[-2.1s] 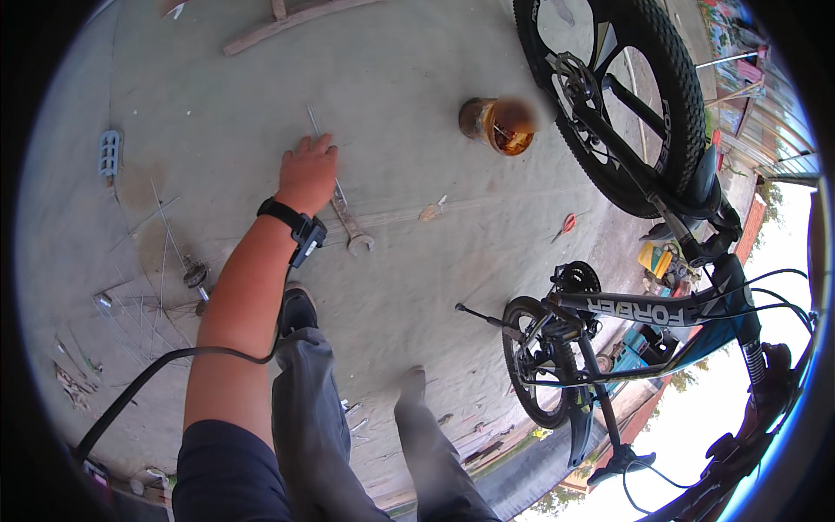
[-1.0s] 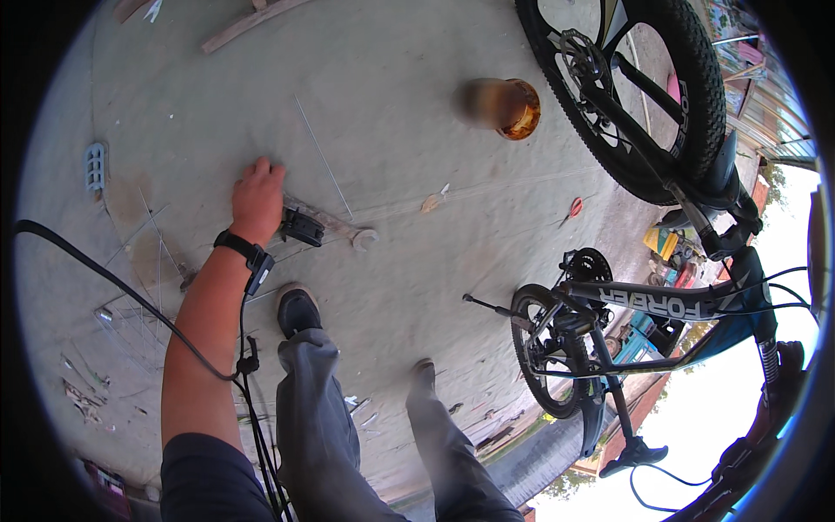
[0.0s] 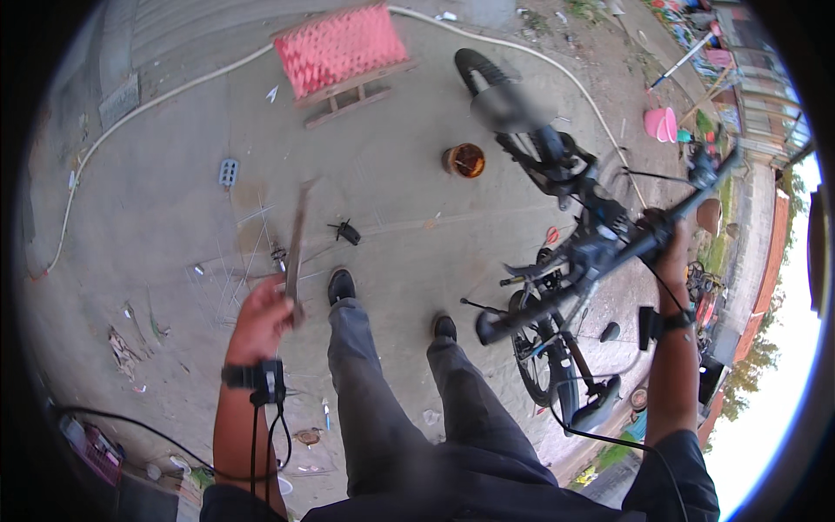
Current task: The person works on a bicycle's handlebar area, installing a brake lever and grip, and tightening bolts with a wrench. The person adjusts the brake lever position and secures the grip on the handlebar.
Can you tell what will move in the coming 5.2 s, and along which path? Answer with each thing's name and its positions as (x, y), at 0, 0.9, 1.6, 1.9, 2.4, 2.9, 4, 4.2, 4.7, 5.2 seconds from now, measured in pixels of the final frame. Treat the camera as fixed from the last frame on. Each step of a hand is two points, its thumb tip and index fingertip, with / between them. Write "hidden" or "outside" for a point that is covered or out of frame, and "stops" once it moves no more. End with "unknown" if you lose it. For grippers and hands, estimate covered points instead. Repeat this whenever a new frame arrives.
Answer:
large open-end steel wrench: (296, 251) (495, 460) (536, 450) (558, 432) (564, 451) (551, 439) (575, 405) (543, 437) (560, 424) (579, 399)
black and blue mountain bicycle: (581, 261) (610, 255) stops
left hand: (290, 300)/(291, 276) (458, 452)/(444, 418) (473, 422)/(436, 383) (477, 399)/(437, 363) (478, 388)/(452, 348) (468, 381)/(443, 341) (481, 377)/(461, 332) (470, 377)/(441, 332) (477, 377)/(455, 333) (487, 374)/(474, 330)
right hand: (680, 220)/(647, 212) (636, 187)/(609, 206) (647, 187)/(611, 200) (643, 182)/(609, 196) (647, 182)/(615, 197) (652, 184)/(620, 199) stops

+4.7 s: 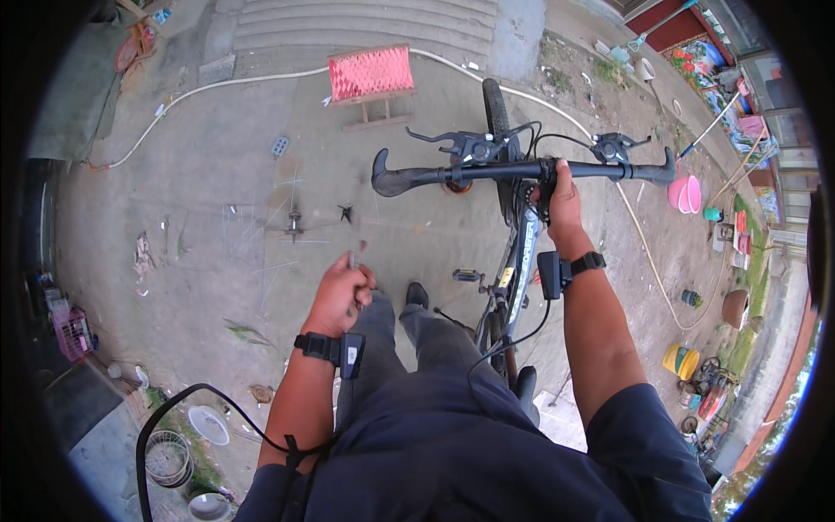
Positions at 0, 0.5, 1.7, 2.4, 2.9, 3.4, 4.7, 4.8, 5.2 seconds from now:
large open-end steel wrench: (355, 248) (376, 233) (378, 232) (366, 227) (381, 170) (390, 167) (403, 224) (374, 243) (394, 244)
left hand: (361, 277)/(362, 245) (370, 279)/(377, 248) (376, 279)/(381, 246) (384, 266)/(381, 240) (407, 196)/(407, 181) (411, 189)/(417, 172) (407, 268)/(405, 245) (397, 260)/(394, 238) (405, 266)/(403, 244)
right hand: (560, 159)/(537, 180) (561, 159)/(538, 180) (564, 159)/(539, 179) (593, 161)/(568, 175) (613, 159)/(581, 172) (614, 159)/(583, 175) (596, 168)/(570, 173) (593, 167)/(569, 177) (577, 170)/(566, 181)

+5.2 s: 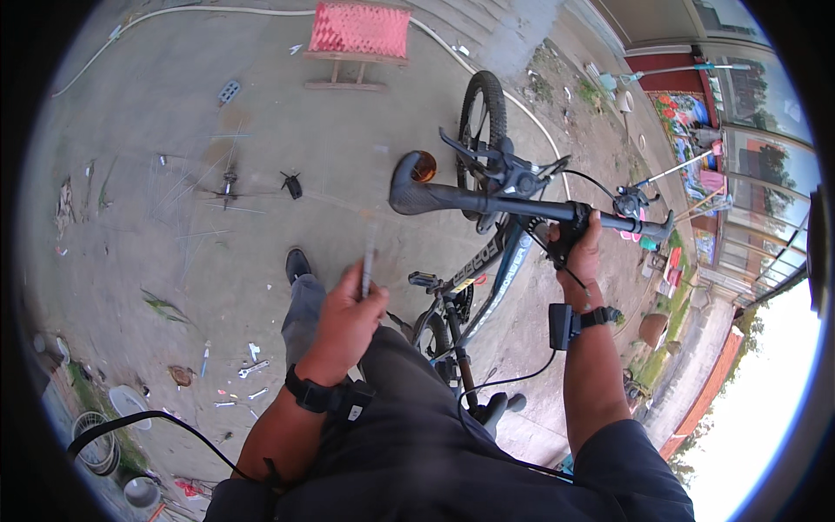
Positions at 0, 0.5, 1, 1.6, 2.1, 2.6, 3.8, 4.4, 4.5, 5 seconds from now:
large open-end steel wrench: (369, 254) (318, 244) (278, 279) (319, 218) (324, 189) (369, 132) (424, 122) (432, 124) (435, 123) (443, 129)
black and blue mountain bicycle: (511, 248) (520, 256) (525, 257) (531, 247) (501, 238) (554, 256) (565, 255) (567, 257) (570, 258) (560, 250)
left hand: (384, 287)/(377, 254) (335, 298)/(326, 268) (290, 333)/(278, 305) (334, 227)/(333, 241) (340, 190)/(348, 207) (387, 145)/(381, 166) (444, 132)/(434, 150) (450, 141)/(440, 159) (454, 141)/(443, 160) (466, 156)/(453, 167)
right hand: (583, 210)/(562, 213) (580, 204)/(546, 217) (570, 197)/(536, 213) (551, 197)/(524, 207) (585, 238)/(593, 230) (614, 241)/(628, 227) (613, 244)/(623, 236) (611, 243)/(620, 234) (614, 245)/(623, 237) (581, 273)/(590, 255)

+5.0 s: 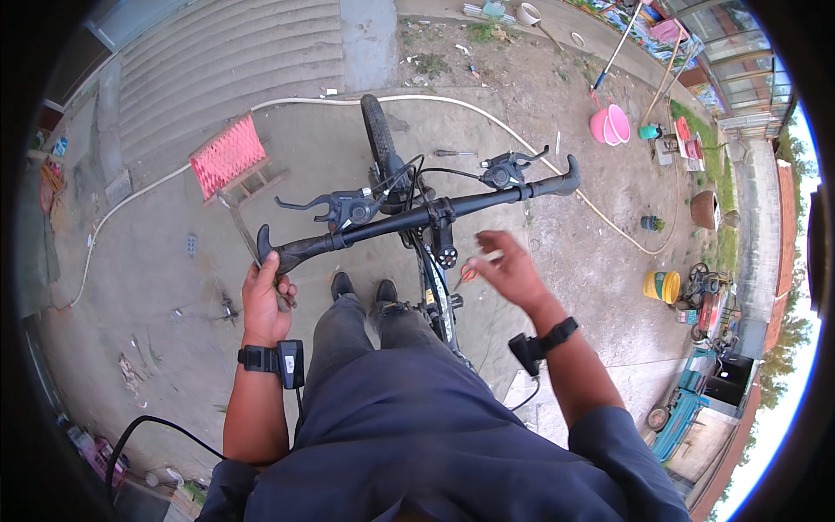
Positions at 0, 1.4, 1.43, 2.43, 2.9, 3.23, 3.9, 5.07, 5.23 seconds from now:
large open-end steel wrench: (250, 245) (252, 252) (252, 253) (254, 262) (272, 323) (278, 325) hidden hidden hidden
black and blue mountain bicycle: (428, 254) (417, 247) (416, 247) (420, 244) (421, 246) (421, 243) stops
left hand: (271, 253)/(275, 262) (271, 253)/(276, 261) (270, 253)/(275, 262) (262, 271)/(274, 279) (279, 349)/(268, 339) (273, 344)/(252, 328) (339, 274)/(331, 249) (337, 280)/(332, 255) (338, 281)/(333, 256)
right hand: (470, 261)/(480, 233) (436, 249)/(430, 244) (436, 249)/(430, 243) (436, 251)/(430, 247) (439, 247)/(434, 245) (439, 249)/(432, 246) (435, 251)/(437, 255) stops

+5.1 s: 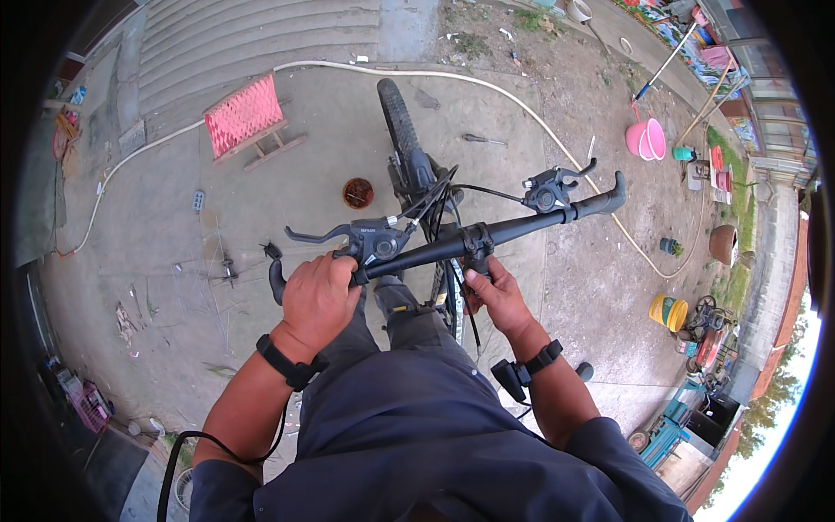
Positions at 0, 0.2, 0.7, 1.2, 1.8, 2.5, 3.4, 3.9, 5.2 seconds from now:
right hand: (466, 271)/(462, 265) (467, 272)/(464, 268) (470, 272)/(467, 260) (469, 285)/(476, 251) (460, 264)/(466, 252) (459, 258)/(467, 241) (451, 248)/(462, 226) stops

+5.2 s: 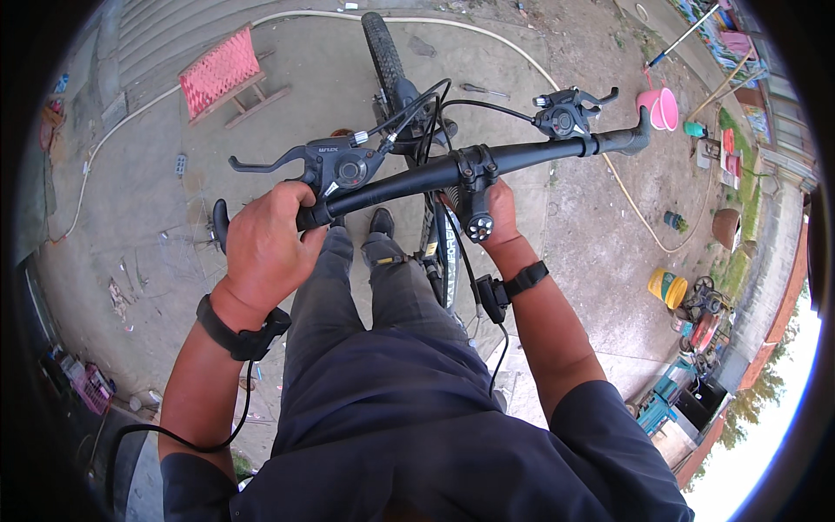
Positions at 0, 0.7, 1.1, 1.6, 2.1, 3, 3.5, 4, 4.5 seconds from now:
left hand: (317, 224)/(305, 194) (315, 221)/(302, 190) (317, 223)/(303, 191) (317, 227)/(306, 195) (318, 226)/(310, 194) (322, 226)/(314, 195) (320, 226)/(313, 195) (330, 222)/(321, 191) (338, 216)/(334, 187)
right hand: (441, 196)/(455, 169) (441, 200)/(454, 174) (442, 197)/(455, 171) (442, 196)/(457, 170) (446, 199)/(458, 176) (448, 232)/(472, 185) (484, 235)/(487, 190) (492, 232)/(494, 222) (493, 224)/(504, 219)

